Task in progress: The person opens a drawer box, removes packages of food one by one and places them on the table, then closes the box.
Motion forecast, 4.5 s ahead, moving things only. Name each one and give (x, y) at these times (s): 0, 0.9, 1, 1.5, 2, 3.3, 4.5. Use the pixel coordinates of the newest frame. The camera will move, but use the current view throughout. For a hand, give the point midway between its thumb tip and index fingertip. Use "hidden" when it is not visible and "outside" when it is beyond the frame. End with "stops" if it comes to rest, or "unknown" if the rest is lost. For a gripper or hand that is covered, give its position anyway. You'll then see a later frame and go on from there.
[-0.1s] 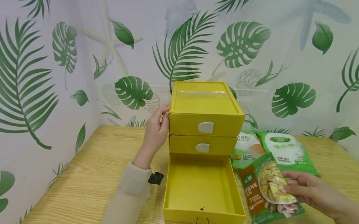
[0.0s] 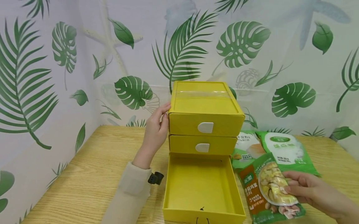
green and brown soup mix packet: (270, 189) (266, 198) (266, 199) (264, 200) (260, 199) (264, 198) (265, 196)
right hand: (276, 174) (281, 189) (281, 190) (274, 188) (259, 204) (247, 175) (226, 175)

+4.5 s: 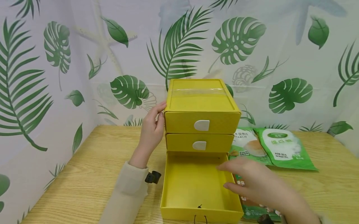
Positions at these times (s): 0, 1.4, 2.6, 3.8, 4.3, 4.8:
yellow drawer with black wire pull: (200, 188) (200, 188) (201, 186) (199, 174) (199, 170) (199, 166)
right hand: (222, 173) outside outside (201, 196) (199, 186) (201, 178)

